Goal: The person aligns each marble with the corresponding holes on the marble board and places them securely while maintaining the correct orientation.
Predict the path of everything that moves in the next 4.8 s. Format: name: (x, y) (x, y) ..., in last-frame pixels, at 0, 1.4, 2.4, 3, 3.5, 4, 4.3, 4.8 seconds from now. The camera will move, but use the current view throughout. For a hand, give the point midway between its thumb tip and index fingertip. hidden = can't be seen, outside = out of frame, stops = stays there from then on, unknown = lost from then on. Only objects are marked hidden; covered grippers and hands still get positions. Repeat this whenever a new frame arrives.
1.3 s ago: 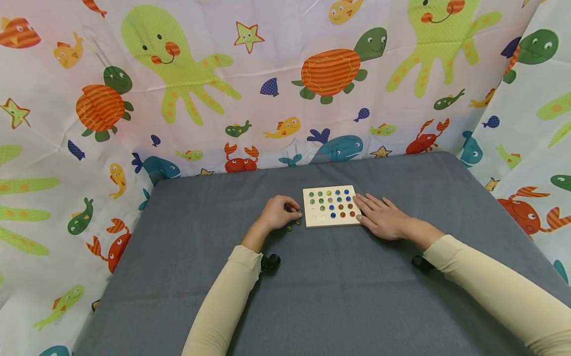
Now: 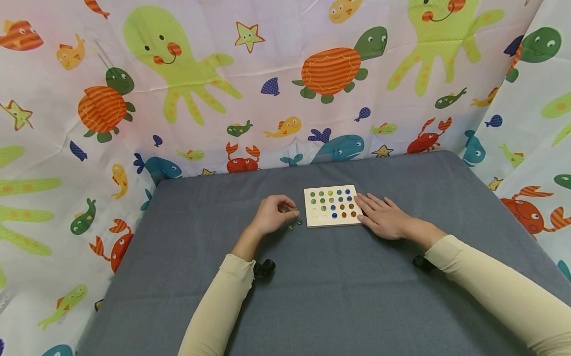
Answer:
yellow-green glass marble: (294, 210) (315, 212) (323, 214) stops
left hand: (300, 210) (319, 213) (326, 215) (327, 214) (311, 204) (301, 213) (301, 219) (303, 222)

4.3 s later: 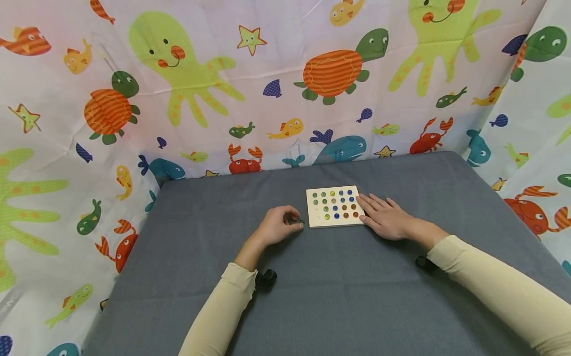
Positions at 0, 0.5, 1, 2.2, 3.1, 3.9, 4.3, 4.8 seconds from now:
green glass marble: (302, 222) (302, 223) (302, 223) (309, 210) (316, 208) stops
left hand: (303, 220) (305, 222) (306, 222) (312, 211) (318, 209) (318, 208) (312, 204) (300, 213)

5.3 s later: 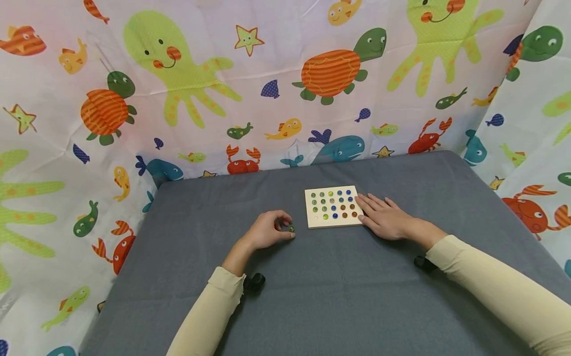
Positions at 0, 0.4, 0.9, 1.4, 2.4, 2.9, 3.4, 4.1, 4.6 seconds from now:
yellow-green glass marble: (292, 228) (290, 230) (292, 230) (296, 227) (303, 223) (308, 220) (311, 218) (315, 217) (316, 218)
left hand: (296, 228) (295, 231) (295, 231) (298, 228) (306, 223) (311, 220) (314, 217) stops

